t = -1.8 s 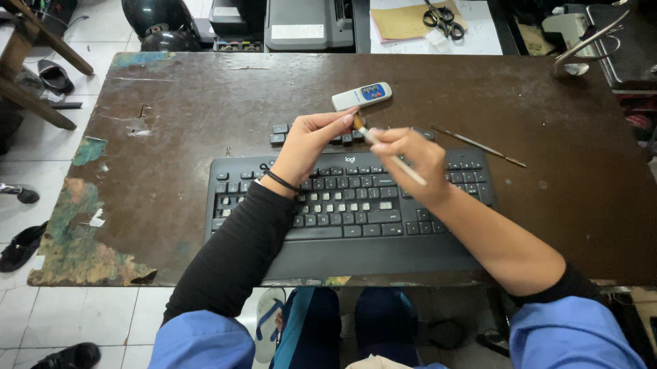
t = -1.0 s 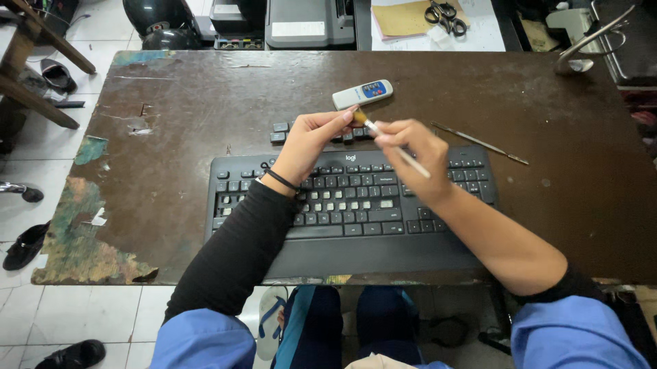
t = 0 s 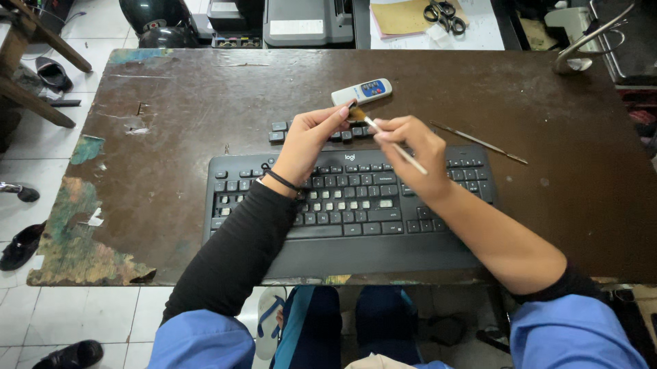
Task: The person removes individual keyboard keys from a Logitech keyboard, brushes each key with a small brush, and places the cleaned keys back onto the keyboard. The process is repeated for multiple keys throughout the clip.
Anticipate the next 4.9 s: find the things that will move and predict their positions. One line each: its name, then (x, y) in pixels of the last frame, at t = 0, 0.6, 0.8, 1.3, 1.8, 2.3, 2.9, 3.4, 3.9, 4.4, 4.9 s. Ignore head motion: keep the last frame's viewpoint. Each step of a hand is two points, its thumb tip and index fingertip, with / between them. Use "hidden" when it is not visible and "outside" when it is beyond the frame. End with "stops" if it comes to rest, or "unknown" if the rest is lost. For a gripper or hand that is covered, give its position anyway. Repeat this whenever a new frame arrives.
small white-handled brush: (389, 140) (384, 154) (404, 130) (392, 142) (393, 141) (390, 143) (390, 149) (417, 134) (410, 142) (386, 173) (368, 187)
black keycap: (352, 108) (356, 116) (353, 111) (353, 112) (354, 116) (352, 112) (359, 117) (368, 126) (366, 140) (344, 179) (333, 192)
left hand: (347, 109)/(352, 102) (353, 111)/(358, 104) (350, 112)/(355, 103) (350, 111)/(357, 101) (355, 119)/(361, 111) (350, 112)/(355, 103) (356, 116)/(361, 105) (364, 135)/(364, 91) (371, 153)/(378, 113) (339, 189)/(341, 140) (332, 203)/(338, 135)
right hand: (375, 136)/(379, 141) (365, 151)/(367, 154) (390, 124)/(394, 130) (376, 136)/(384, 144) (377, 135)/(384, 140) (375, 135)/(382, 139) (372, 144)/(376, 146) (375, 132)/(376, 118) (366, 148)/(367, 135) (345, 184)/(347, 173) (332, 198)/(337, 186)

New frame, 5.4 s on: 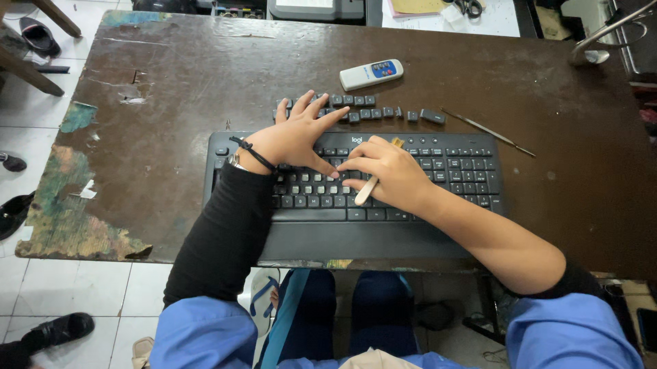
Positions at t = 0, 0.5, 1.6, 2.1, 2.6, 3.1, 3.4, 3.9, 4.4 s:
small white-handled brush: (378, 172) (379, 175) (396, 164) (401, 93) (406, 108) (405, 112) (407, 113) (410, 115) (412, 117)
left hand: (339, 184)/(346, 112) (337, 183)/(342, 113) (345, 175)/(351, 88) (343, 98)/(340, 71) (357, 123)/(362, 92) (362, 119)/(365, 101) (365, 115)/(367, 96) (366, 106)/(369, 95) (372, 114)/(378, 89)
right hand: (343, 181)/(344, 169) (344, 179)/(345, 172) (355, 163)/(360, 160) (374, 98)/(372, 90) (369, 110)/(371, 102) (373, 105)/(373, 98) (371, 105)/(371, 101) (371, 107)/(369, 101) (379, 102)/(379, 94)

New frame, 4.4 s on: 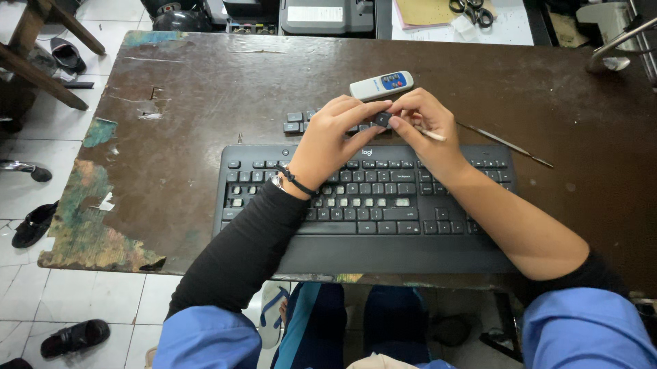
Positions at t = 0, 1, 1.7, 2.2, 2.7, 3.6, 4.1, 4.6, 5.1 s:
small white-handled brush: (423, 130) (426, 135) (429, 128) (418, 145) (426, 132) (424, 133) (414, 154) (423, 140) (423, 132)
black keycap: (383, 120) (371, 129) (373, 122) (370, 125) (370, 125) (369, 125) (370, 125) (369, 121) (368, 118)
left hand: (382, 128)/(388, 104) (370, 136)/(377, 121) (372, 132)/(377, 116) (370, 133)/(374, 117) (368, 134)/(372, 119) (369, 138)/(371, 122) (369, 138)/(372, 123) (372, 134)/(372, 116) (370, 127)/(373, 112)
right hand: (390, 116)/(389, 108) (431, 125)/(393, 136) (420, 116)/(400, 127) (404, 143)/(386, 143) (415, 114)/(402, 129) (414, 116)/(401, 133) (395, 140)/(387, 158) (412, 120)/(401, 141) (410, 118)/(400, 133)

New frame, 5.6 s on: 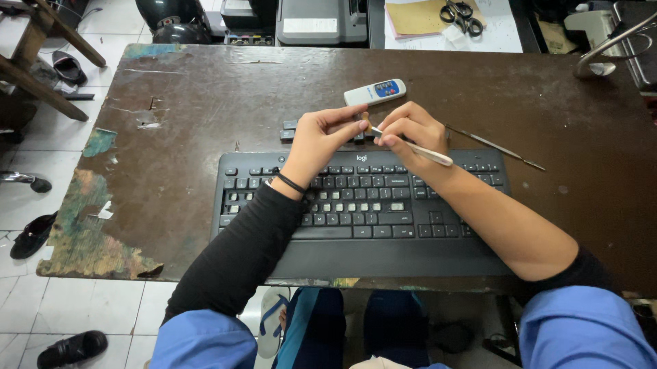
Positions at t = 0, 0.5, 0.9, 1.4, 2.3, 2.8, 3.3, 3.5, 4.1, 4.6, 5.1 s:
small white-handled brush: (408, 145) (414, 133) (416, 129) (420, 127) (423, 127) (408, 151) (407, 146) (394, 172) (359, 197) (357, 202) (362, 212)
black keycap: (363, 117) (364, 117) (365, 118) (367, 126) (370, 130) (367, 129) (365, 133) (349, 161) (329, 198) stops
left hand: (366, 125)/(365, 104) (368, 124)/(368, 99) (369, 126)/(371, 99) (373, 132)/(376, 106) (374, 142)/(378, 116) (366, 137)/(368, 109) (363, 135)/(366, 104) (348, 163)/(352, 133) (347, 236)/(324, 193) (347, 236)/(325, 194) (347, 237)/(331, 201)
right hand: (382, 137)/(381, 143) (398, 122)/(391, 138) (398, 109)/(393, 133) (403, 110)/(395, 134) (412, 104)/(398, 135) (370, 133)/(369, 124) (366, 135)/(366, 122) (355, 163)/(354, 149) (340, 200)/(340, 190) (336, 198)/(338, 190) (340, 209)/(347, 206)

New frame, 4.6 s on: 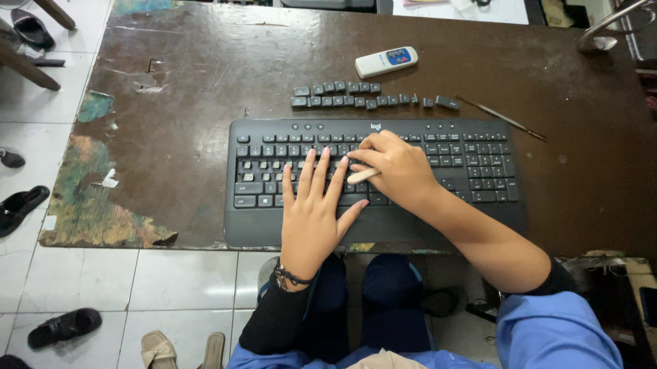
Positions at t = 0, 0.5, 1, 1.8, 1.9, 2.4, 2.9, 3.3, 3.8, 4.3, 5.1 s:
small white-handled brush: (374, 170) (378, 180) (432, 76) (397, 73) (412, 76) (434, 98) (462, 88) (460, 95) (460, 90) (460, 90) (456, 97)
black keycap: (375, 88) (375, 88) (375, 88) (383, 73) (396, 65) (408, 80) (403, 76) stops
left hand: (368, 202)/(346, 160) (367, 203)/(351, 168) (373, 64)/(369, 52) (377, 77)/(373, 67) (384, 81)/(376, 56) (411, 82)/(412, 61) (400, 80)/(403, 62) stops
right hand: (353, 166)/(355, 158) (356, 177)/(363, 174) (413, 81)/(410, 76) (384, 77)/(389, 67) (391, 73)/(403, 60) (400, 87)/(408, 69) (461, 66)/(434, 83) (452, 73)/(436, 84) (455, 64)/(438, 79) (456, 59)/(437, 82) (439, 73)/(427, 92)

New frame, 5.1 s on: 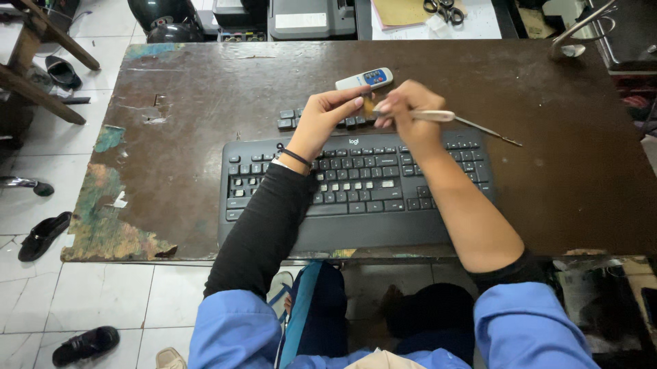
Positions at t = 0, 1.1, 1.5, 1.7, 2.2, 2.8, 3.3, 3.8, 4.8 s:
small white-handled brush: (410, 113) (403, 115) (412, 115) (392, 114) (398, 112) (399, 113) (400, 117) (430, 103) (422, 100)
black keycap: (366, 96) (365, 97) (357, 85) (358, 91) (368, 93) (371, 99) (368, 96) (368, 94) (371, 101)
left hand: (363, 99)/(365, 84) (363, 98)/(366, 83) (353, 90)/(360, 69) (356, 93)/(365, 74) (366, 98)/(369, 82) (368, 96)/(374, 90) (362, 94)/(365, 91) (362, 99)/(367, 98) (373, 103)/(372, 93)
right hand: (391, 93)/(386, 110) (379, 94)/(379, 110) (405, 83)/(386, 89) (365, 104)/(362, 93) (365, 98)/(368, 84) (363, 104)/(367, 89) (367, 102)/(367, 88) (461, 81)/(426, 51) (421, 72)/(397, 101)

